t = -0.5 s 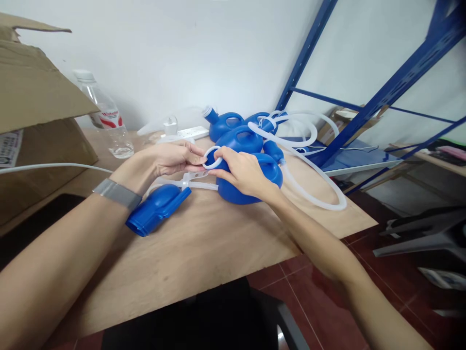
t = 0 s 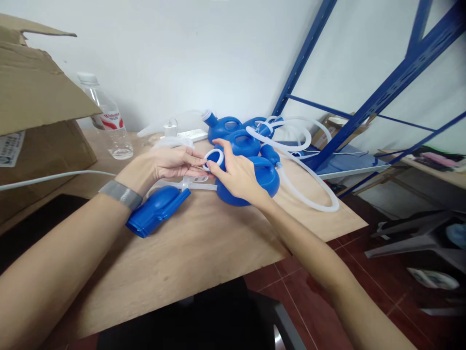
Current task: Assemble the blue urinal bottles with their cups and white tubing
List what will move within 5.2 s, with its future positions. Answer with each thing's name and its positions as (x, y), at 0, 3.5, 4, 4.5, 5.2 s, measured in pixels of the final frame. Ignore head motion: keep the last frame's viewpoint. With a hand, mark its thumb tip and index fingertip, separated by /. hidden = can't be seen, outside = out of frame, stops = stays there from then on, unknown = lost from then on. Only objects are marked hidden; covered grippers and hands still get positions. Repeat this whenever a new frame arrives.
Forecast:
large blue urinal bottle: (246, 181) (239, 187) (256, 178) stops
blue urinal cup with handle: (157, 210) (157, 210) (176, 202) (182, 191) (184, 184)
white rim ring: hidden hidden (154, 190) (168, 180) (171, 188)
left hand: (209, 168)/(210, 162) (155, 195)/(150, 189) (161, 176)/(159, 161) (173, 179)/(167, 164) (175, 195)/(175, 175)
right hand: (206, 160)/(212, 144) (209, 185)/(197, 145) (184, 223)/(172, 210) (187, 196)/(181, 178) (189, 191)/(187, 173)

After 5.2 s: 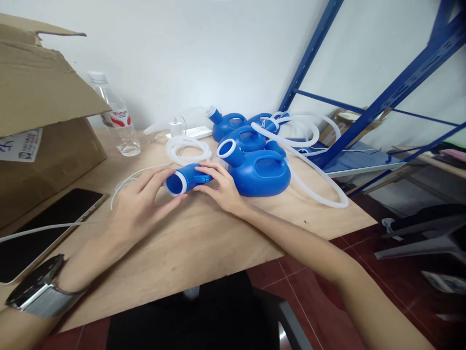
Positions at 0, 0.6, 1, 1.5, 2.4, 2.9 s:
blue urinal cup with handle: (189, 179) (175, 175) (187, 183) (188, 184) (190, 188) (178, 183)
white rim ring: (176, 183) (156, 176) (173, 191) (172, 194) (175, 202) (161, 191)
left hand: (181, 190)/(180, 171) (166, 184)/(155, 163) (180, 200)/(180, 171) (180, 202)/(179, 174) (178, 208)/(183, 190) (171, 197)/(164, 173)
right hand: (194, 186)/(192, 169) (204, 167)/(202, 169) (199, 176)/(195, 175) unknown

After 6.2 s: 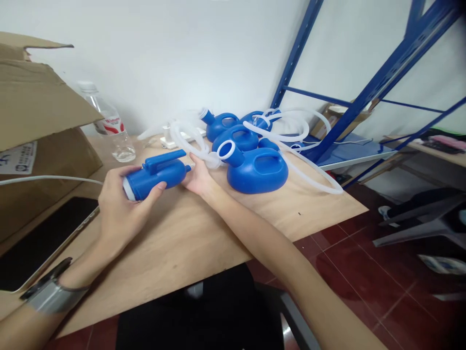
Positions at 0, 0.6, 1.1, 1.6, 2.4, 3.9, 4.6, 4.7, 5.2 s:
blue urinal cup with handle: (157, 178) (173, 186) (198, 181) (199, 184) (200, 177) (195, 190) (194, 194) (195, 192) (190, 202)
white rim ring: (128, 188) (145, 192) (176, 176) (178, 180) (181, 172) (174, 187) hidden hidden hidden
translucent cap with tether: (129, 191) (129, 191) (129, 191) (129, 191) (133, 192) (168, 188) (171, 190) (171, 194) (168, 209)
coiled white tubing: (187, 142) (189, 156) stops
left hand: (160, 183)/(137, 168) (174, 190)/(157, 172) (199, 179)/(193, 159) (186, 184)/(189, 150) (141, 194)/(142, 184) (180, 195)/(165, 163) (177, 188)/(182, 174) (171, 171)/(176, 181) (178, 183)/(176, 192)

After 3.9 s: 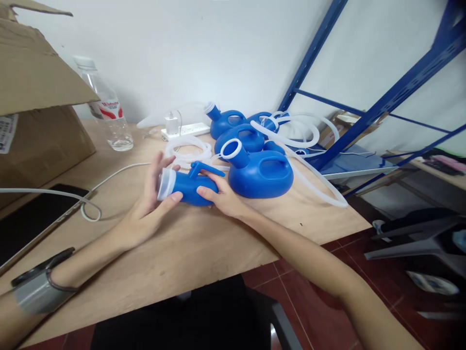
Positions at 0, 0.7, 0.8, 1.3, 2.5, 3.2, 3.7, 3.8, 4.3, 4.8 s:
blue urinal cup with handle: (194, 189) (193, 192) (193, 190) (188, 200) (191, 193) (194, 195) (196, 197) (195, 198) (195, 203) (197, 202)
translucent cap with tether: (165, 184) (168, 187) (167, 191) (163, 207) (173, 202) (179, 210) (185, 209) (184, 210) (183, 218) (185, 218)
left hand: (177, 192)/(164, 156) (174, 184)/(181, 170) (169, 165)/(175, 176) (176, 179)/(173, 189) (179, 175)/(176, 190) (185, 185)/(177, 199) (187, 184)/(184, 196) (187, 185)/(181, 199) (184, 188)/(177, 204) (185, 191)/(179, 202)
right hand: (191, 187)/(188, 172) (188, 194)/(187, 178) (188, 195)/(186, 176) (186, 202)/(180, 185) (172, 211)/(183, 180) (185, 184)/(186, 187) (192, 181)/(195, 189) (191, 182)/(194, 190) (187, 188)/(192, 195) (186, 188)/(192, 195)

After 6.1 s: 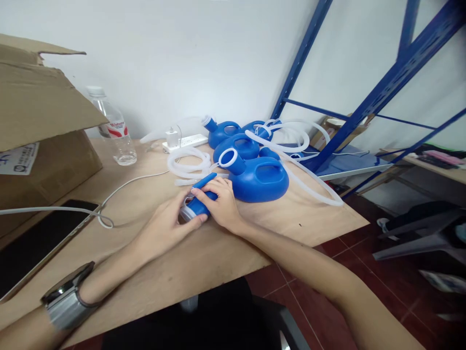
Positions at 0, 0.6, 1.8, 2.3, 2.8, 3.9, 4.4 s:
blue urinal cup with handle: (200, 201) (178, 179) (147, 174) (144, 173) (141, 172) (151, 175) (158, 182)
translucent cap with tether: (188, 214) (151, 179) (118, 174) (113, 173) (107, 173) (116, 173) (123, 184)
coiled white tubing: (189, 163) (189, 163) (189, 163) (188, 162) (191, 161) (195, 164) (200, 167)
left hand: (205, 214)/(199, 192) (169, 177)/(155, 166) (130, 167)/(123, 170) unknown
right hand: (190, 189)/(197, 200) (196, 193)/(193, 173) (201, 196)/(199, 176) (192, 197)/(192, 174) (192, 184)/(192, 179) (191, 186)/(197, 188) (194, 187)/(195, 186)

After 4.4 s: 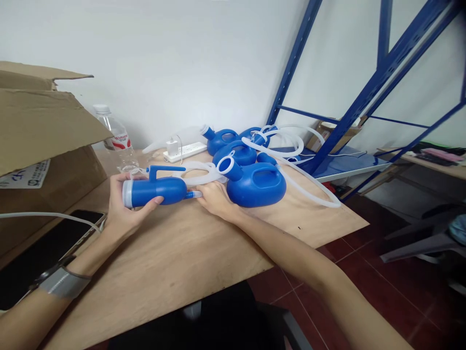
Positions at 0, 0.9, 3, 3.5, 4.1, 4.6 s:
blue urinal cup with handle: (159, 191) (163, 193) (163, 194) (166, 193) (170, 192) (163, 185)
translucent cap with tether: (127, 193) (130, 197) (138, 206) (144, 205) (149, 204) (137, 196)
coiled white tubing: (199, 174) (202, 174) hidden (200, 164) (185, 154) (199, 162)
left hand: (161, 199)/(133, 178) (169, 198)/(140, 183) (172, 199)/(137, 188) unknown

